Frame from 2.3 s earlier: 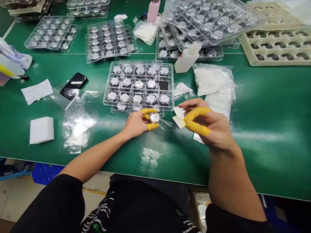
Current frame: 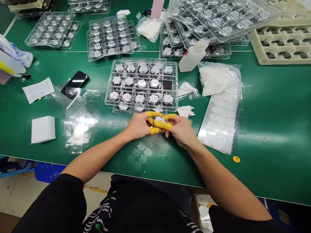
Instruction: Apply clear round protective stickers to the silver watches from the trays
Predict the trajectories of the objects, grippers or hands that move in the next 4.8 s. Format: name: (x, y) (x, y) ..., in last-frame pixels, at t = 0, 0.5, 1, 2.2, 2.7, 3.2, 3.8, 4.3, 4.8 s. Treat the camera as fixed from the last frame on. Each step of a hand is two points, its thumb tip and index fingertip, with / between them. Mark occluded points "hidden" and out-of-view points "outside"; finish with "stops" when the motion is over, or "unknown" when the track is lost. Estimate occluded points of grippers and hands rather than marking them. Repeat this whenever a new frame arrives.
silver watch: (159, 121) (159, 120) (169, 85) stops
silver watch: (155, 83) (155, 83) (155, 83) (159, 123) (158, 119) (158, 119) (155, 119) (162, 121) (164, 125)
small white wiping cloth: (186, 111) (186, 111) (186, 111) (186, 111) (166, 119) (168, 122) (166, 119) (200, 119) (200, 119)
right hand: (154, 126)/(160, 122) (166, 114)/(163, 121) (166, 82)/(171, 78) (166, 116)/(170, 110) (170, 116)/(169, 114) (162, 120)/(161, 119) (161, 118)/(160, 118) (170, 121)/(167, 115) (171, 120)/(171, 120)

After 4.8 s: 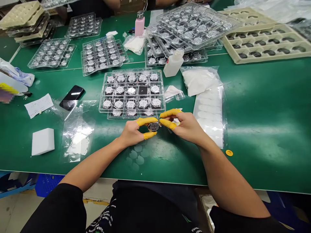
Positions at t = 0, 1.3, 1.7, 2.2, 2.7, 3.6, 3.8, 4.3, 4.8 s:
silver watch: (154, 126) (149, 122) (150, 123) (150, 123) (151, 122) (151, 123) (152, 124) (144, 90) (143, 90)
clear sheet of round stickers: (141, 151) (151, 153) stops
left hand: (155, 133)/(156, 121) (154, 132)/(151, 116) (154, 133)/(152, 116) (153, 133)/(152, 117) (154, 131)/(152, 117) (154, 132)/(153, 118) (154, 134)/(154, 119) (158, 133)/(151, 112) (155, 133)/(154, 118)
right hand: (160, 121)/(161, 122) (153, 121)/(154, 121) (152, 121)/(154, 122) (153, 121)/(154, 123) (169, 108)/(165, 111) (150, 120)/(154, 127) (154, 116)/(156, 124) (145, 86)/(147, 85) (129, 92)/(133, 88)

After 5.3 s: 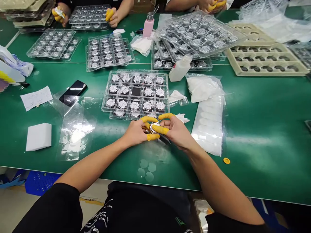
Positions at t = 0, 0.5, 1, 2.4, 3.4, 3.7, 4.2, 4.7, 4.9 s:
clear sheet of round stickers: (150, 161) (150, 161) (150, 161) (150, 161) (157, 159) (157, 159) (157, 159) (148, 159) (148, 159)
small white wiping cloth: (182, 118) (179, 119) (159, 128) (178, 121) stops
right hand: (150, 129)/(157, 121) (179, 117)/(178, 116) (157, 126)/(156, 125) (166, 128)/(165, 130) (156, 126)/(158, 126) (155, 125)/(157, 126) (156, 126)/(158, 125) (170, 113)/(166, 120) (155, 125)/(157, 128)

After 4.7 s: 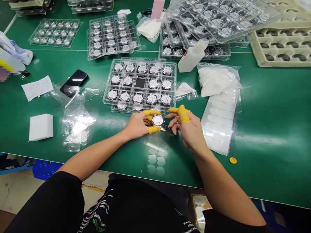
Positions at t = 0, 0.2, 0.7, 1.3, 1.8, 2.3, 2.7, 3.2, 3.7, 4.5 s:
silver watch: (157, 120) (157, 121) (157, 121) (158, 121) (156, 123) (156, 122) (157, 121) (157, 122) (158, 121) (140, 83)
left hand: (159, 130)/(160, 114) (157, 131)/(160, 115) (158, 131)/(161, 116) (159, 131)/(160, 117) (158, 131)/(160, 117) (158, 131)/(160, 116) (158, 131)/(161, 116) (157, 132)/(160, 117) (157, 132)/(161, 117) (163, 135)/(164, 124)
right hand: (176, 107)/(171, 115) (158, 120)/(160, 123) (159, 120)/(159, 122) (160, 118)/(161, 123) (155, 120)/(159, 121) (154, 121)/(159, 120) (159, 122)/(159, 121) (155, 129)/(159, 123) (153, 128)/(158, 120) (131, 80)/(136, 77)

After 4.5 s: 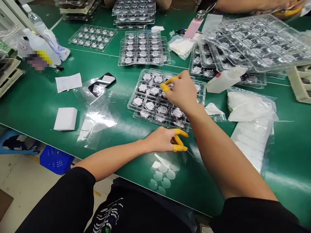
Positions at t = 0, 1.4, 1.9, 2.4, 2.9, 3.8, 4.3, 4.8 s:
silver watch: (155, 91) (178, 134) (177, 134) (177, 136) (176, 136) (180, 137) (180, 144) (185, 148)
clear sheet of round stickers: (164, 171) (164, 171) (164, 171) (164, 171) (164, 171) (164, 171) (164, 171) (189, 146)
small white wiping cloth: hidden (209, 140) (194, 140) (191, 143) (191, 143) (211, 136) stops
left hand: (187, 151)/(187, 139) (185, 146)/(184, 130) (181, 147)/(184, 130) (181, 148)/(184, 132) (181, 147)/(184, 131) (188, 149)/(191, 133) (184, 151)/(188, 142) (190, 161)/(195, 144)
right hand: (159, 89)/(164, 87) (207, 138)/(205, 136) (191, 140)/(183, 140) (187, 138)/(184, 138) (186, 137)/(185, 138) (198, 141)/(196, 133) (199, 142)/(197, 142) (214, 130)/(209, 135)

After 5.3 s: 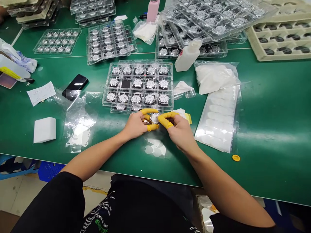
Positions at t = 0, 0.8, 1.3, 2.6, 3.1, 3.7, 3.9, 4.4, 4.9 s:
silver watch: (155, 118) (155, 119) (156, 119) (157, 121) (157, 121) (127, 85) stops
silver watch: (114, 82) (114, 82) (114, 82) (114, 82) (114, 82) (114, 82) (114, 82) (114, 82) (157, 121)
left hand: (159, 129)/(158, 113) (159, 130)/(158, 113) (160, 129)/(157, 114) (158, 131)/(158, 116) (159, 130)/(159, 117) (162, 132)/(162, 119) (161, 132)/(161, 121) (158, 129)/(158, 120) (160, 132)/(159, 115)
right hand: (157, 118)/(159, 119) (158, 118)/(160, 118) (175, 108)/(171, 110) (152, 125)/(160, 114) (158, 118)/(161, 110) (126, 83)/(127, 81) (119, 80)/(122, 80) (115, 83)/(120, 75) (151, 122)/(162, 111)

